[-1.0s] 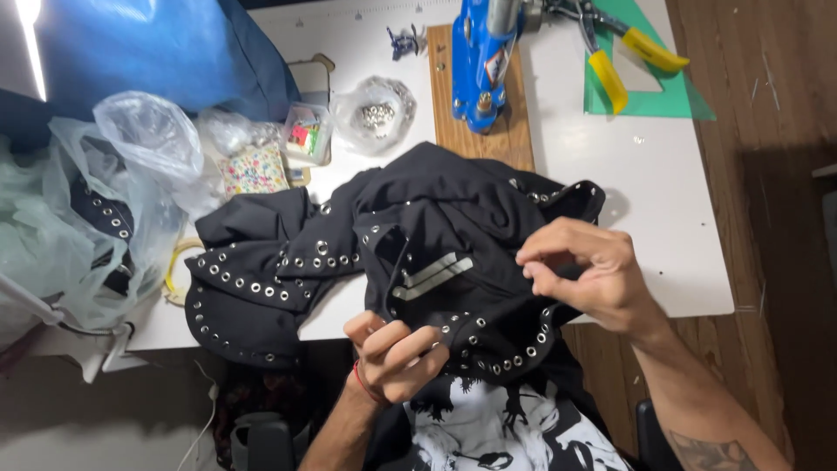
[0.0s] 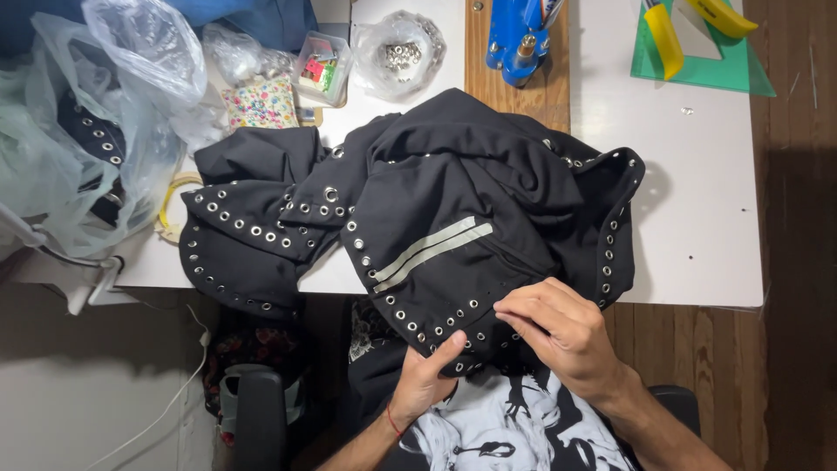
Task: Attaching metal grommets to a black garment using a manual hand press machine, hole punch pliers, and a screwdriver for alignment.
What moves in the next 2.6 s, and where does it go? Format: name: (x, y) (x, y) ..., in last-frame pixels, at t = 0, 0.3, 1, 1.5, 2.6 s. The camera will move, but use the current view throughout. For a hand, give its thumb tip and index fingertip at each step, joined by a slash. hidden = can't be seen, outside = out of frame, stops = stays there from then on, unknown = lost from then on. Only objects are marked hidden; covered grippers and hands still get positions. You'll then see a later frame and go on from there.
black garment with metal grommets: (451, 225) (446, 226) (446, 226) (446, 226) (466, 191)
left hand: (455, 333)/(461, 300) (450, 325)/(468, 309) (448, 326)/(466, 308) (446, 331)/(462, 303) (536, 300)/(533, 235)
right hand: (498, 315)/(499, 308) (502, 328)/(505, 323) (509, 328)/(509, 323) (505, 333)/(507, 327) (552, 237)/(557, 248)

